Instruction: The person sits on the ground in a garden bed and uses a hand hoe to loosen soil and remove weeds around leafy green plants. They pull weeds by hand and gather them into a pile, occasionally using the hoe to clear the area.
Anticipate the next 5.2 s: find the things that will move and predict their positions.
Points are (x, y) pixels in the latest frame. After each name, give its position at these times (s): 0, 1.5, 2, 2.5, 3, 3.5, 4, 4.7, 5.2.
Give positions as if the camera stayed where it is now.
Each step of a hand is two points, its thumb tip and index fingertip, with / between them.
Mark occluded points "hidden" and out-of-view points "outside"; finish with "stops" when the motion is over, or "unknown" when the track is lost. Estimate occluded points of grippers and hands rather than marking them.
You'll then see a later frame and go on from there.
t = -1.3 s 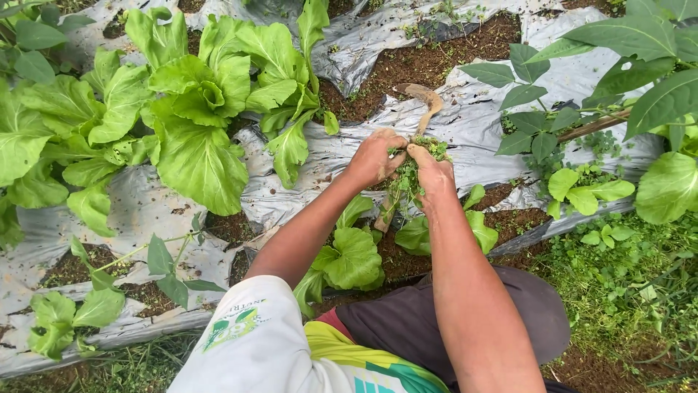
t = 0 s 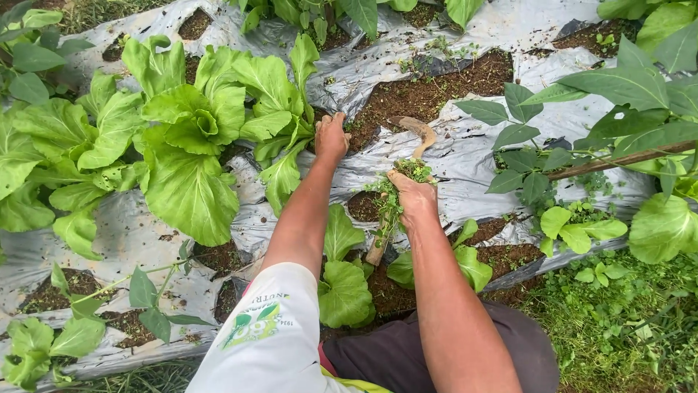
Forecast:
bunch of green weeds: (399, 183) (407, 191) (437, 213) (486, 273) (498, 270) (625, 353) outside hidden hidden
left hand: (348, 135)/(344, 119) (380, 148)/(385, 142) (425, 200)/(438, 176) (468, 266)/(480, 236) (457, 256)/(467, 228) (564, 343)/(592, 320) (594, 357)/(603, 358) (494, 262)/(491, 256) (383, 176)/(384, 163)
right hand: (391, 179)/(401, 185) (401, 183)/(415, 191) (425, 190)/(442, 198) (473, 238)/(489, 239) (485, 237)/(494, 242) (627, 325)/(654, 376) (621, 376)/(653, 375) (575, 343)/(589, 320) (484, 232)/(482, 205)

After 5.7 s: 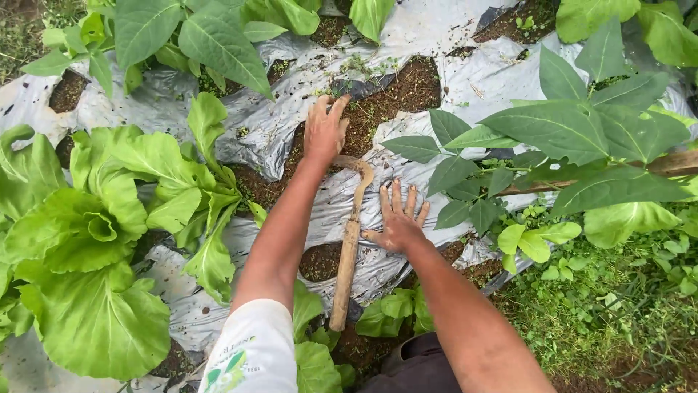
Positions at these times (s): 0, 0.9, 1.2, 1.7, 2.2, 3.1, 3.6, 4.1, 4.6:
small green weed sprig: (353, 96) (353, 95) (392, 148) (476, 263) outside hidden hidden hidden hidden
left hand: (344, 121)/(345, 103) (347, 103)/(351, 100) (360, 163)/(366, 159) (471, 271)/(476, 261) outside (477, 232)/(473, 215) (489, 252)/(526, 233) (490, 236)/(494, 222) (473, 217)/(489, 211)
right hand: (362, 232)/(383, 189) (367, 235)/(379, 185) (386, 212)/(392, 193) (471, 331)/(529, 257) (590, 382)/(617, 370) (524, 359)/(529, 343) (522, 297)/(530, 270) (523, 275)/(538, 248) (522, 275)/(539, 250)

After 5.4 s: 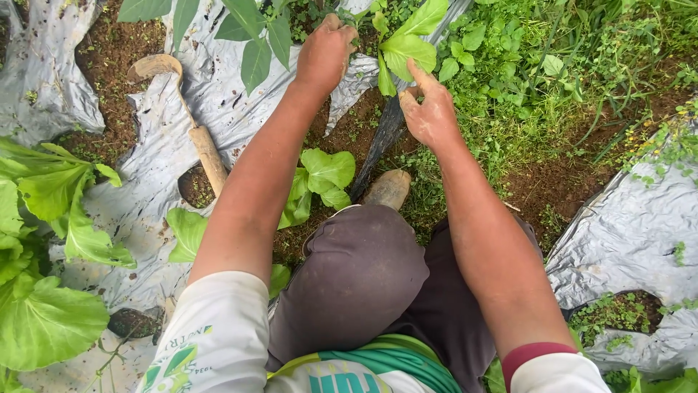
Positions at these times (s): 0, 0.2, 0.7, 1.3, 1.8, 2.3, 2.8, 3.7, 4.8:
left hand: (352, 47)/(352, 45) (351, 56)/(364, 30) (337, 48)/(365, 26) (332, 21)/(321, 30) (350, 47)/(360, 34) (342, 28)/(342, 38) (326, 55)/(346, 17) (331, 38)/(338, 21) (339, 44)/(336, 26)
right hand: (403, 99)/(411, 60) (402, 99)/(410, 60) (404, 97)/(410, 61) (401, 98)/(407, 63) (401, 101)/(406, 64) (399, 102)/(405, 64) (398, 104)/(403, 67) (400, 104)/(406, 68) (400, 103)/(403, 74)

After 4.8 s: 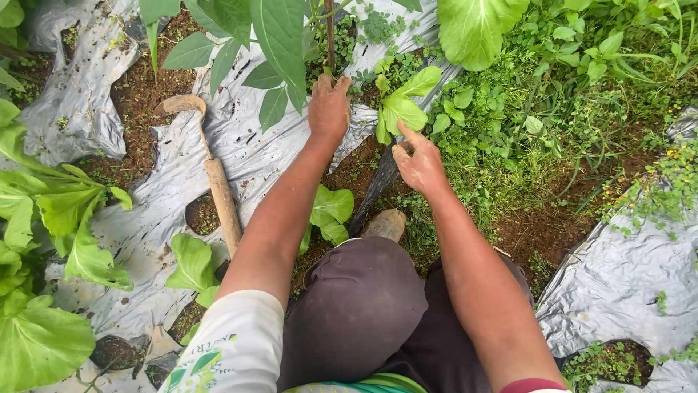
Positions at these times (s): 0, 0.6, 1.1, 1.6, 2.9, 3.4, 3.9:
left hand: (345, 97)/(343, 83) (332, 95)/(328, 81) (345, 100)/(334, 85) (337, 99)/(338, 83) (340, 93)/(342, 86) (331, 99)/(346, 75) (346, 104)/(340, 83)

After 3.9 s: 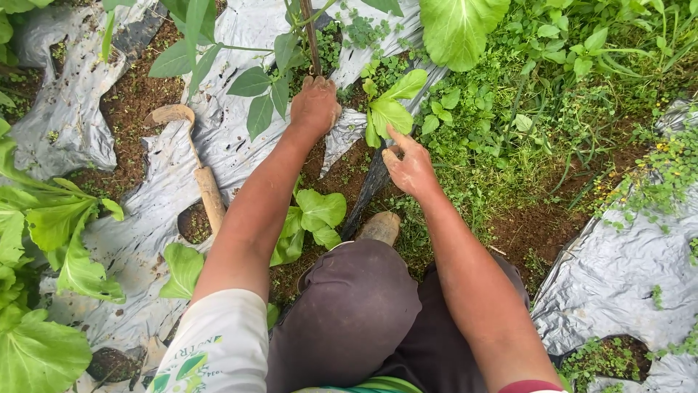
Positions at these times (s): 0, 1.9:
left hand: (336, 109)/(329, 88) (267, 92)/(294, 89)
right hand: (389, 153)/(389, 129) (400, 172)/(405, 147)

